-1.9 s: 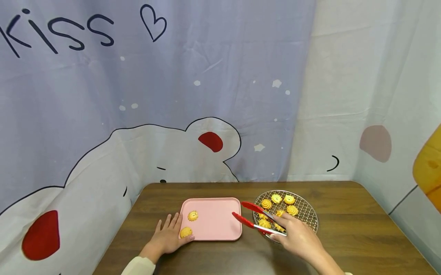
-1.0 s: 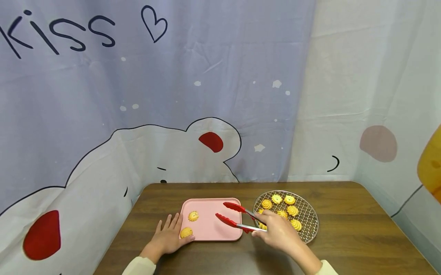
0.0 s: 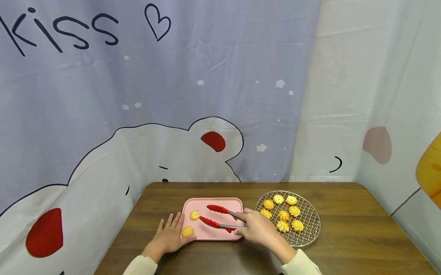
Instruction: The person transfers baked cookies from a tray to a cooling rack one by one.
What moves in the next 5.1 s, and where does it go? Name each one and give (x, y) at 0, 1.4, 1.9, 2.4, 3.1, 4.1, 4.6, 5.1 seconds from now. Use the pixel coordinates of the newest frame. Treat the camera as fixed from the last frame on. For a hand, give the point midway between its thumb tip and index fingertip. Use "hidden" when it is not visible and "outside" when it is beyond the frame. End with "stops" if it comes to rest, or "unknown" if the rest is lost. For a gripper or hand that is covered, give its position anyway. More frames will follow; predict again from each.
red-tipped metal tongs: (227, 219) (213, 217) (212, 217) (214, 216) (221, 217) (235, 221) (242, 222) (249, 225)
yellow cookie with dark specks: (194, 215) (194, 215) (194, 214) (197, 211) (202, 212) (215, 215) (221, 216) (227, 216)
right hand: (232, 221) (217, 218) (216, 219) (218, 218) (226, 218) (242, 224) (248, 226) (255, 228)

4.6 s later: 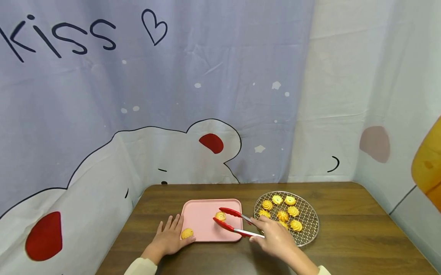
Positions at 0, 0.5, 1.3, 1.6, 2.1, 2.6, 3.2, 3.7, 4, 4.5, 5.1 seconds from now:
red-tipped metal tongs: (240, 223) (247, 225) (258, 228) (262, 229) (273, 230) (284, 230) (296, 231) (307, 233) (315, 232) (321, 229) (327, 225)
yellow cookie with dark specks: (220, 217) (226, 217) (237, 219) (240, 220) (251, 219) (262, 218) (273, 218) (284, 219) (291, 219) (299, 216) (305, 212)
right hand: (247, 226) (253, 229) (265, 233) (269, 234) (280, 236) (293, 238) (306, 240) (316, 242) (322, 241) (329, 237) (333, 232)

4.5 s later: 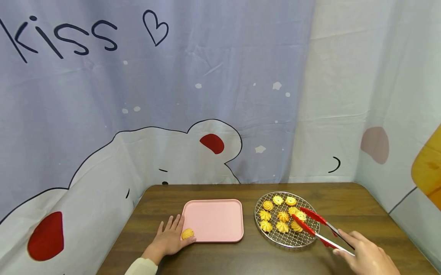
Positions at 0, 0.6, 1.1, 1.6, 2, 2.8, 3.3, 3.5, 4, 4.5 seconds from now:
red-tipped metal tongs: (322, 230) (328, 225) (329, 223) (327, 222) (327, 220) (296, 219) (279, 219) (273, 222) (256, 223) (236, 220)
yellow cookie with dark specks: (300, 216) (306, 213) stops
right hand: (330, 238) (334, 232) (333, 228) (332, 227) (332, 226) (302, 224) (286, 224) (279, 224) (263, 223) (244, 218)

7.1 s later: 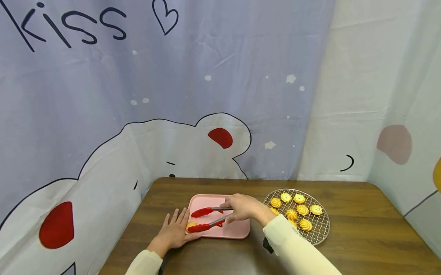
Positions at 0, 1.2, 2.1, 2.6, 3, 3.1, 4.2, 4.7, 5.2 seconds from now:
red-tipped metal tongs: (214, 216) (213, 217) (232, 213) (243, 215) (256, 215) (261, 214) (295, 222) (312, 228) (323, 232)
golden swirl cookie: (192, 226) (193, 223) (211, 216) (219, 215) (230, 213) (234, 212) (266, 215) (280, 218) (291, 221)
right hand: (220, 214) (219, 216) (240, 213) (253, 213) (266, 215) (271, 216) (306, 224) (322, 231) (334, 237)

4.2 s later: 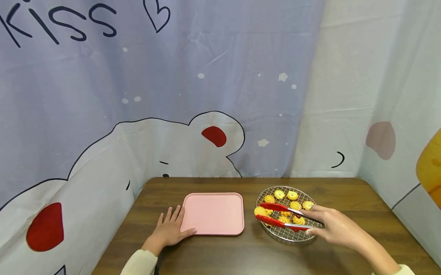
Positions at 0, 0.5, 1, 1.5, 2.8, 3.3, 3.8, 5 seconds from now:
red-tipped metal tongs: (288, 218) (304, 222) (316, 226) (325, 228) (343, 229) (343, 228) (342, 227) (348, 213)
golden swirl cookie: (260, 212) (274, 214) (284, 217) (293, 217) (312, 218) stops
right hand: (298, 219) (314, 226) (326, 231) (336, 234) (355, 236) (353, 234) (353, 233) (355, 219)

